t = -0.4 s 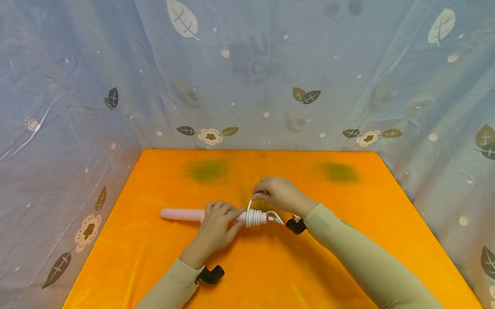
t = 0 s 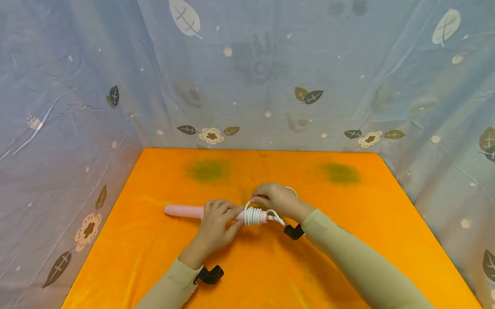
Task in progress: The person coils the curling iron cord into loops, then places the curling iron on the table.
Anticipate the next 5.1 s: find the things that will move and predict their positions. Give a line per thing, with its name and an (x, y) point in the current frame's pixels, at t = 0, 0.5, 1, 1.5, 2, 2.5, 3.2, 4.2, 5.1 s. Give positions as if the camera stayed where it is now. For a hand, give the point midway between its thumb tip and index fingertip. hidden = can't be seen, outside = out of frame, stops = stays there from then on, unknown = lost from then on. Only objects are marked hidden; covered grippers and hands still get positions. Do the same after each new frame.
pink curling iron with white cord: (217, 213) (214, 209) (214, 208) (208, 209) (205, 210) (204, 209) (207, 211) (214, 222) (217, 214)
left hand: (245, 216) (242, 211) (243, 207) (239, 204) (236, 202) (234, 200) (240, 203) (250, 224) (247, 217)
right hand: (252, 204) (255, 213) (257, 218) (258, 223) (255, 224) (257, 221) (247, 214) (259, 208) (260, 205)

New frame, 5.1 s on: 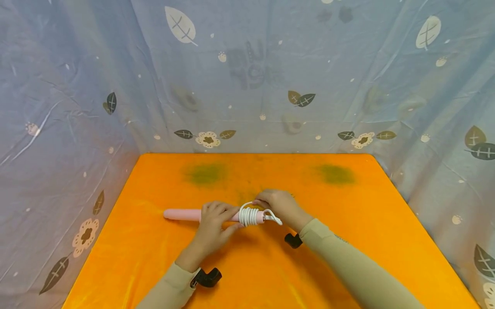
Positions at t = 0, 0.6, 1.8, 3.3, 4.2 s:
left hand: (243, 218) (239, 206) (239, 208) (245, 228) (246, 229)
right hand: (256, 206) (246, 216) (249, 225) (248, 217) (251, 219)

